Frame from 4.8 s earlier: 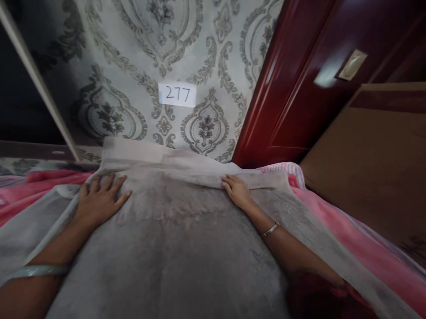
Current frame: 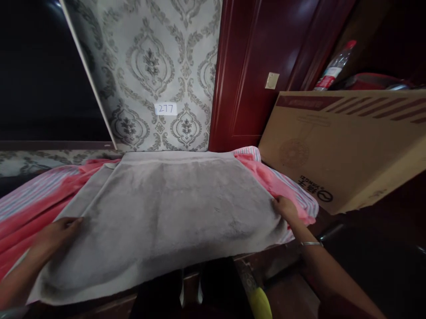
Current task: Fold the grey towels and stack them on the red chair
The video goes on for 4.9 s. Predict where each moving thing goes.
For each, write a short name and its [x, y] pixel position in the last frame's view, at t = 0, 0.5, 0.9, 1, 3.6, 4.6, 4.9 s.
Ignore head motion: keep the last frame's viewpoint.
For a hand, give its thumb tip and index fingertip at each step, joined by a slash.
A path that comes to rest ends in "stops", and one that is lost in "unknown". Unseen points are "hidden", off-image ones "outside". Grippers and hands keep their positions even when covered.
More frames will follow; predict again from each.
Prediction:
grey plush towel: [174, 206] [176, 208] [180, 209] [180, 205] [189, 212] [185, 204] [185, 203]
left hand: [83, 216]/[79, 224] [63, 216]/[64, 225] unknown
right hand: [273, 200]/[273, 203] [281, 197]/[279, 203] [270, 196]/[270, 202] [266, 191]/[266, 197] [246, 168]/[250, 173] [244, 165]/[246, 169] [237, 161]/[240, 165]

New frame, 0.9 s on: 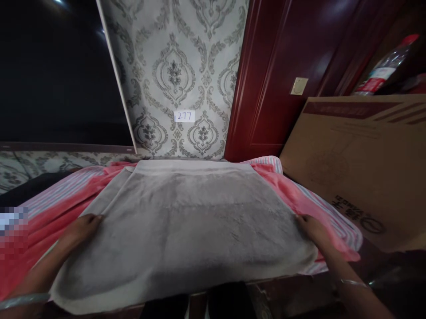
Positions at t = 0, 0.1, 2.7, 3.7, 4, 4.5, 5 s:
grey plush towel: [192, 217] [192, 214] [201, 222] [197, 213] [197, 213] [199, 213] [200, 215]
right hand: [296, 215]/[295, 222] [290, 208]/[289, 215] [266, 179]/[270, 185] [263, 175]/[265, 180] [255, 171]/[258, 175] [255, 170]/[258, 173] [259, 172]/[260, 174]

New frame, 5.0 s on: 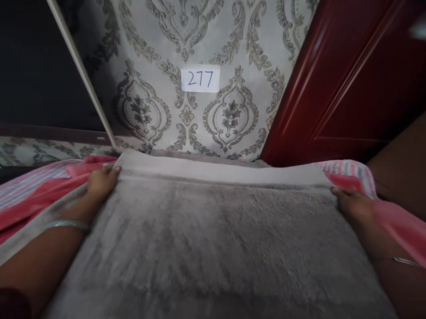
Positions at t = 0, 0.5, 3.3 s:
grey plush towel: [218, 270] [212, 264] [204, 255]
left hand: [118, 167]/[115, 169] [125, 169]/[127, 156] unknown
right hand: [330, 189]/[329, 192] [320, 189]/[310, 180] outside

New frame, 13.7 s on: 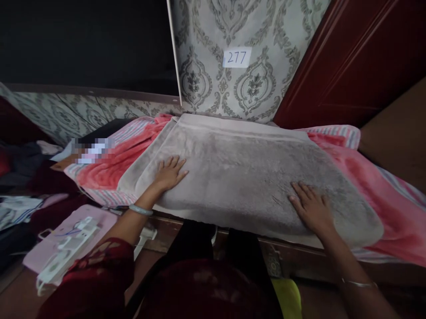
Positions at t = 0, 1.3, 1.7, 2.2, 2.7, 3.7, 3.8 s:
left hand: [187, 172]/[186, 160] [201, 175]/[203, 178] [199, 180]/[206, 179] [200, 187]/[209, 183] [199, 186]/[208, 182] [207, 191]/[208, 177] [207, 192]/[209, 178]
right hand: [290, 194]/[290, 182] [211, 180]/[206, 176] [210, 177]/[207, 179] [209, 180]/[207, 182] [212, 171]/[215, 177] [300, 232]/[288, 223] [290, 213]/[281, 203]

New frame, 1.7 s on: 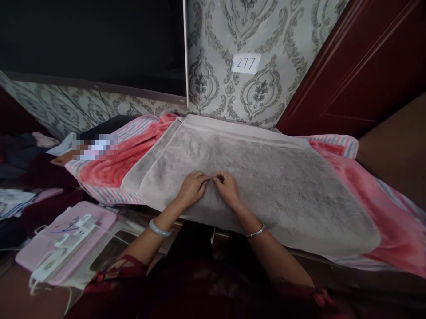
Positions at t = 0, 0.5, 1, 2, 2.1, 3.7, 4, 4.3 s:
left hand: [206, 181]/[212, 181] [205, 188]/[215, 185] [205, 188]/[214, 184] [213, 193]/[213, 179] [213, 193]/[214, 179] [171, 161]/[168, 154] [166, 154]/[163, 148] [170, 154]/[170, 151]
right hand: [215, 178]/[213, 180] [214, 182]/[212, 184] [220, 173]/[222, 179] [304, 237]/[291, 228] [295, 218]/[286, 208] [323, 196]/[318, 191] [275, 179]/[269, 175] [257, 180]/[252, 176]

